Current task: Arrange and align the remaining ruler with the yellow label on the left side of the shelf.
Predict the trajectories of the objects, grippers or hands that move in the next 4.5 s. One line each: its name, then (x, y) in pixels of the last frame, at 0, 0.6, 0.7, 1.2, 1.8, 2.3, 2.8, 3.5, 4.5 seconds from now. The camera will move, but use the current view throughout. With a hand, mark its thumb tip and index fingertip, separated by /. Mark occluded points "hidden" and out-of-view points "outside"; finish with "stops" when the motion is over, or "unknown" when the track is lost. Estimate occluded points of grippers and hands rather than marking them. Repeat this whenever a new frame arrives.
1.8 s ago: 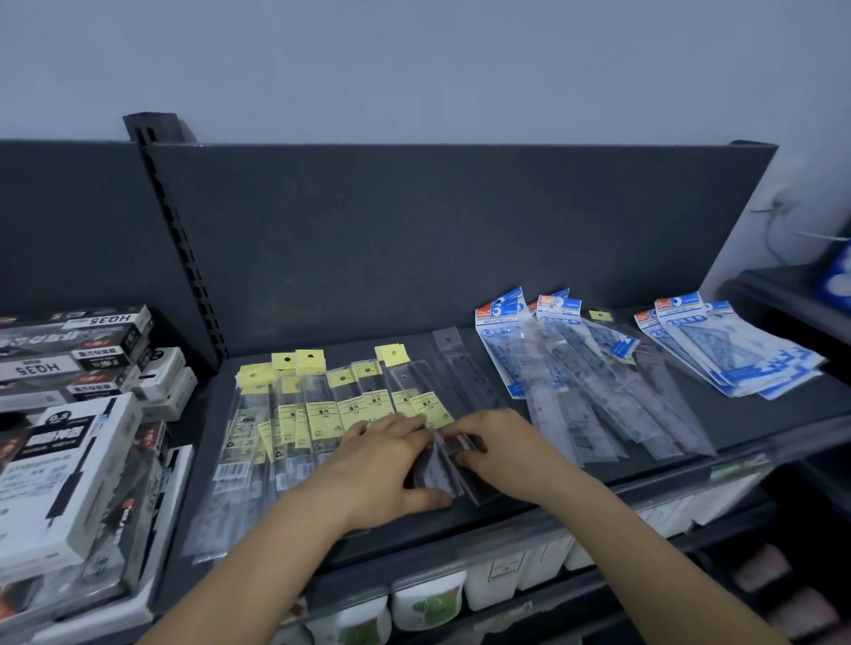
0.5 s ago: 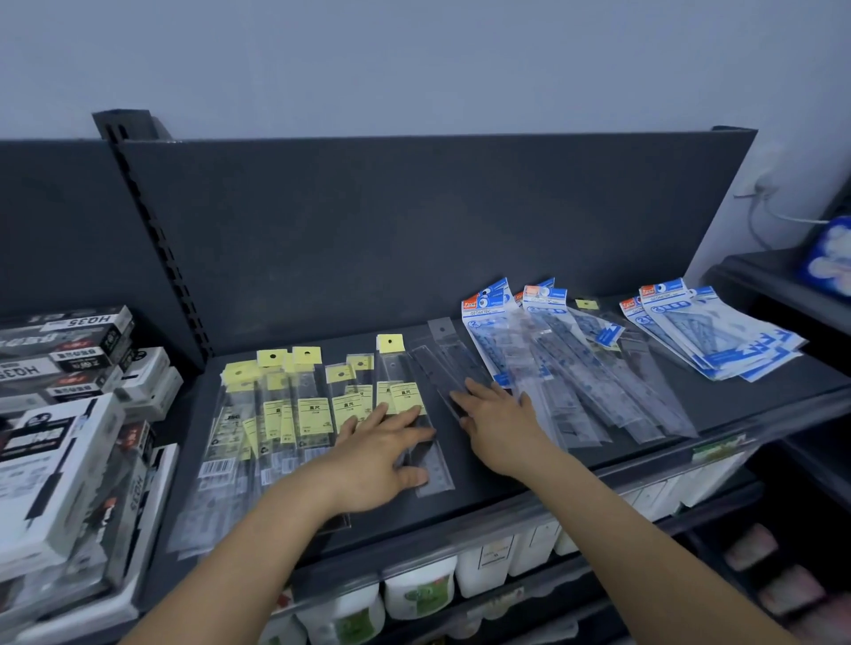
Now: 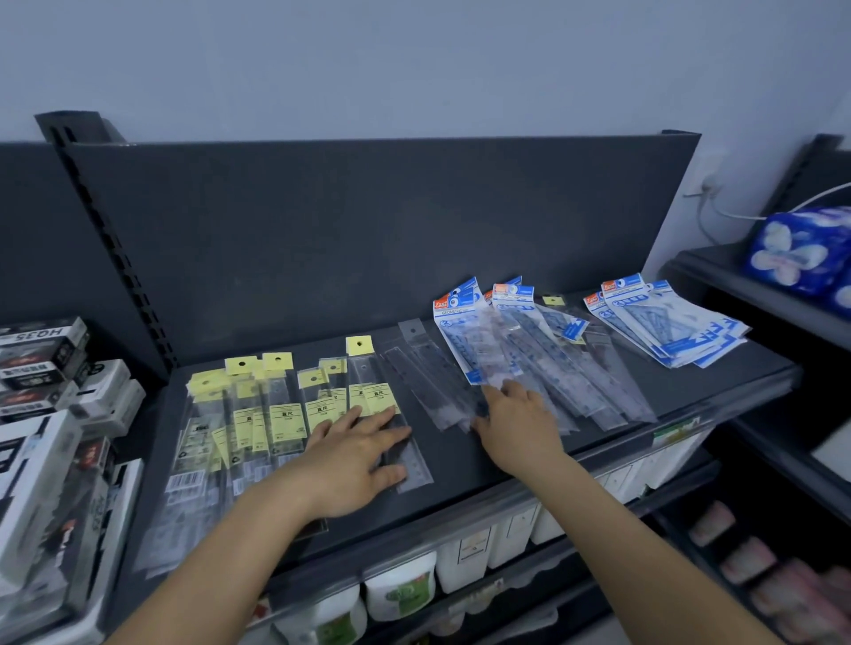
ruler in clear sleeve: (501, 366) (492, 365) (492, 365) (465, 372) (456, 391) (456, 396) (456, 396) (456, 396) hidden
ruler in clear sleeve: hidden hidden hidden hidden (501, 360) (505, 355) (513, 348) (461, 325) (384, 305)
left hand: (407, 462)/(414, 418) (421, 453)/(422, 404) (422, 442)/(423, 395) (435, 393)/(434, 357) (476, 427)/(459, 381) (475, 427)/(457, 383) (473, 365)/(474, 360) (466, 334)/(475, 334) (378, 318)/(380, 307)
right hand: (476, 415)/(486, 386) (506, 422)/(515, 396) (509, 425)/(517, 390) (487, 379)/(480, 364) (495, 393)/(507, 364) (501, 390)/(519, 382) (534, 372)/(543, 388) (494, 357)/(490, 350) (443, 367)/(450, 376)

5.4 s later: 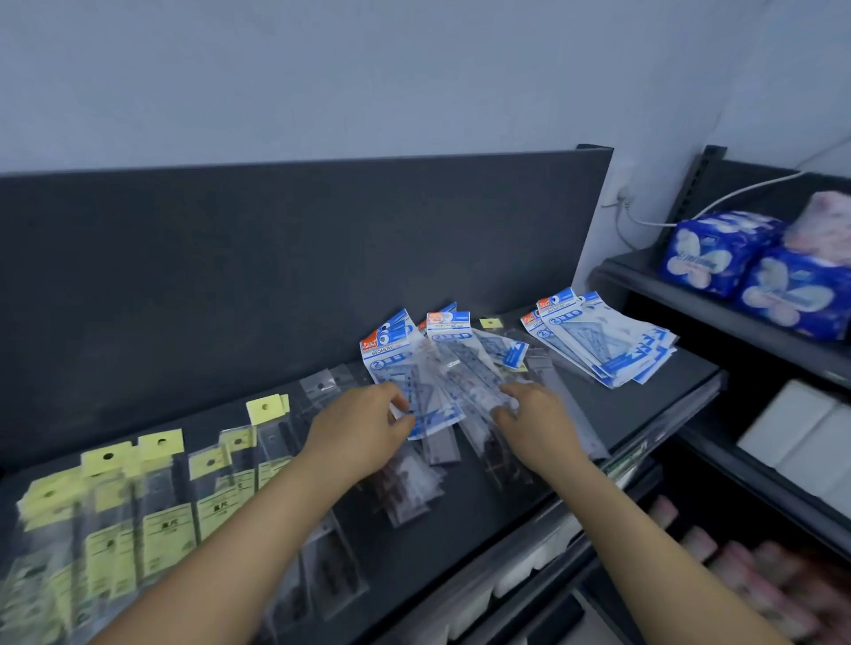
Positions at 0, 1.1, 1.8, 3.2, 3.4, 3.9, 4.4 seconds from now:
blue and white set square pack: (500, 348) (483, 355) (498, 247) (491, 259) (508, 232) (430, 288) (345, 325)
blue and white set square pack: (463, 362) (463, 362) (463, 362) (401, 288) (412, 266) (387, 263) (291, 313)
left hand: (412, 409)/(407, 404) (490, 387)/(449, 354) (475, 299)/(442, 283) (411, 293)/(378, 254) (426, 269)/(426, 249) (427, 282)/(406, 260) (339, 319)/(307, 296)
right hand: (498, 407)/(500, 385) (467, 324)/(468, 313) (508, 219)/(506, 212) (498, 215)/(508, 215) (522, 179)/(534, 180) (460, 229)/(465, 230) (413, 328)/(413, 321)

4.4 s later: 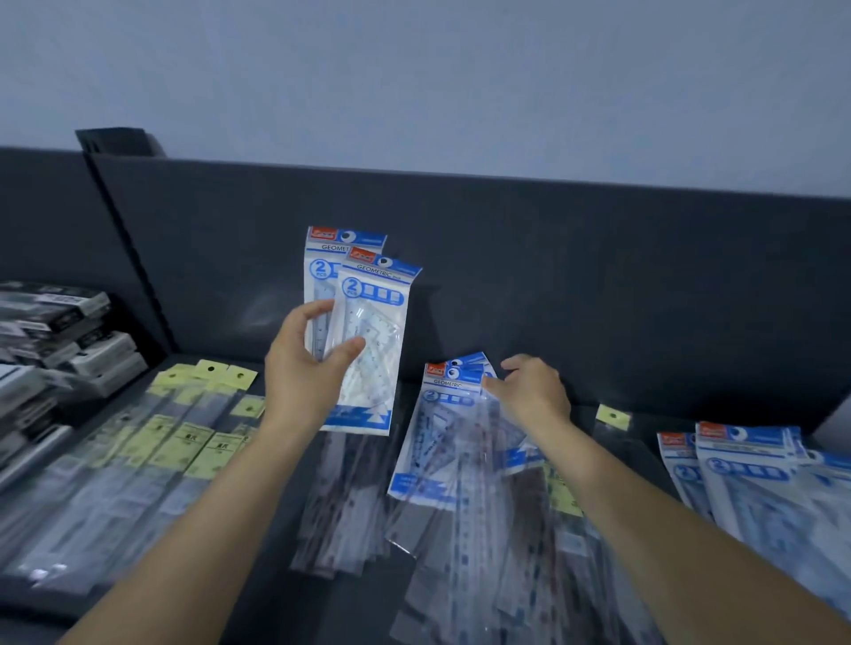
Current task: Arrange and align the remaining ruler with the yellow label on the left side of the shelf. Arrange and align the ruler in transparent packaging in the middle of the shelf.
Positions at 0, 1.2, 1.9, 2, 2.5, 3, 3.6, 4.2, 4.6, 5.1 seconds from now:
blue and white set square pack: (370, 343) (358, 354) (384, 310) (393, 297) (541, 328) (668, 371) (847, 471) (766, 507) hidden hidden
blue and white set square pack: (335, 313) (327, 320) (363, 272) (376, 271) (512, 308) (699, 389) outside (800, 521) hidden hidden
bunch of blue set square packs: (443, 432) (432, 438) (470, 317) (496, 307) (567, 336) (689, 382) outside (799, 520) (784, 532) (774, 537)
left hand: (359, 334)/(334, 301) (346, 345)/(327, 314) (378, 308)/(382, 279) (398, 295)/(395, 268) (572, 354)/(556, 316) (659, 364)/(662, 359) (845, 439)/(821, 425) (763, 482)/(719, 447) (736, 508)/(717, 499) (641, 526)/(615, 471)
right hand: (485, 377)/(497, 369) (473, 378)/(471, 378) (522, 265)/(517, 267) (538, 250)/(531, 252) (604, 242)/(595, 238) (804, 329)/(792, 308) outside outside (784, 540)/(762, 478) (747, 542)/(682, 502)

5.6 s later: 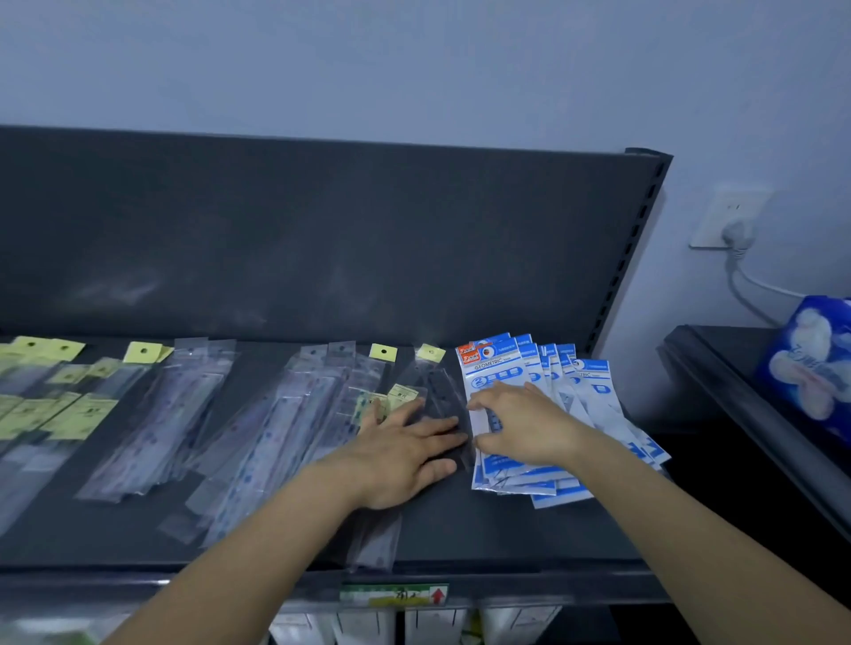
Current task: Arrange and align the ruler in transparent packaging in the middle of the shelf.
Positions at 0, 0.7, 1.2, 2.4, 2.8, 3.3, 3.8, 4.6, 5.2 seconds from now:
ruler in clear sleeve: hidden hidden hidden hidden hidden (331, 420) (253, 339) (255, 357) (272, 345)
ruler in clear sleeve: hidden hidden hidden hidden hidden hidden hidden (332, 365) (316, 339)
left hand: (454, 459)/(466, 425) (461, 458)/(467, 425) (399, 427)/(414, 407) (334, 490)/(336, 413) (329, 476)/(330, 413) (323, 387)/(324, 388) (252, 368)/(253, 354) (259, 387)/(259, 375) (291, 394)/(278, 369)
right hand: (471, 434)/(462, 399) (469, 433)/(458, 396) (445, 437)/(434, 405) (363, 479)/(366, 397) (360, 524)/(367, 406) (373, 393)/(368, 382) (322, 414)/(344, 376) (339, 393)/(346, 373) (310, 384)/(325, 377)

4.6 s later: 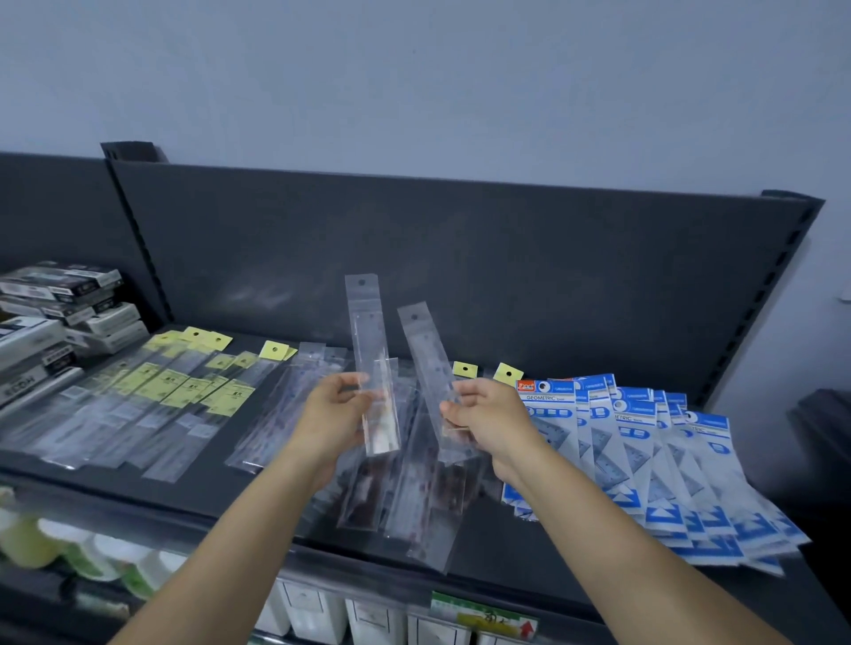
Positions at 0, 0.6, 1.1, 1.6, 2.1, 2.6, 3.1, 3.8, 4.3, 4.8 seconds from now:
ruler in clear sleeve: (372, 366) (391, 357) (357, 332) (266, 348) (260, 369) (300, 373) (332, 376) (240, 376) (76, 350) (149, 346)
ruler in clear sleeve: (436, 382) (427, 356) (398, 331) (311, 347) (303, 368) (339, 374) (379, 375) (321, 371) (251, 349) (276, 333)
ruler in clear sleeve: hidden hidden hidden (411, 443) (388, 443) (421, 399) (412, 378) (321, 373) (240, 351) (267, 334)
left hand: (373, 393)/(373, 382) (402, 404)/(393, 380) (384, 408)/(383, 380) (302, 407)/(300, 381) (291, 425)/(291, 401) (327, 428)/(326, 403) (365, 439)/(362, 409) (261, 424)/(270, 409) (88, 393)/(96, 361) (152, 386)/(157, 359)
right hand: (442, 409)/(448, 391) (417, 397)/(431, 393) (394, 384)/(405, 389) (357, 441)/(394, 390) (364, 444)/(417, 391) (416, 394)/(423, 377) (402, 380)/(408, 390) (314, 374)/(314, 382) (245, 350)/(247, 357) (274, 334)/(271, 343)

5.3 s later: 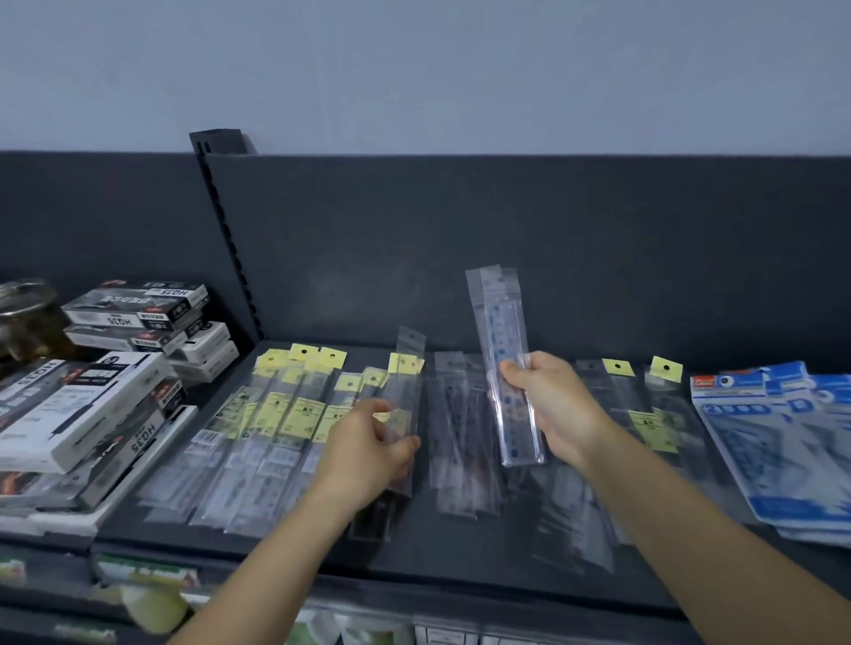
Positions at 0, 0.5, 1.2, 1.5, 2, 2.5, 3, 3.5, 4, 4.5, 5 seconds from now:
ruler in clear sleeve: (403, 410) (382, 394) (373, 399) (413, 402) (435, 429) stops
ruler in clear sleeve: (504, 367) (443, 396) (482, 422) (517, 426) (517, 413) (492, 422) (465, 396) (482, 425) (493, 443) stops
ruler in clear sleeve: (512, 367) (455, 388) (493, 414) (532, 416) (528, 410) (518, 414) (523, 390) (543, 387) (536, 390) (450, 304) (489, 438)
pile of clear-sleeved rulers: (464, 435) (464, 445) (515, 443) (558, 454) stops
left hand: (412, 431)/(392, 400) (396, 425)/(382, 406) (378, 423)/(369, 403) (428, 421)/(401, 387) (451, 435)/(420, 412) (442, 455)/(442, 417) (462, 428)/(452, 387) (478, 440)/(469, 402) (505, 411)/(497, 400) (441, 355)/(441, 337) (484, 472)/(463, 425)
right hand: (497, 363)/(496, 377) (444, 379)/(454, 397) (478, 403)/(496, 420) (508, 404)/(519, 422) (520, 393)/(536, 412) (503, 408)/(497, 409) (515, 383)/(506, 383) (551, 380)/(534, 374) (544, 386)/(538, 382) (544, 367)/(539, 355) (552, 404)/(545, 388)

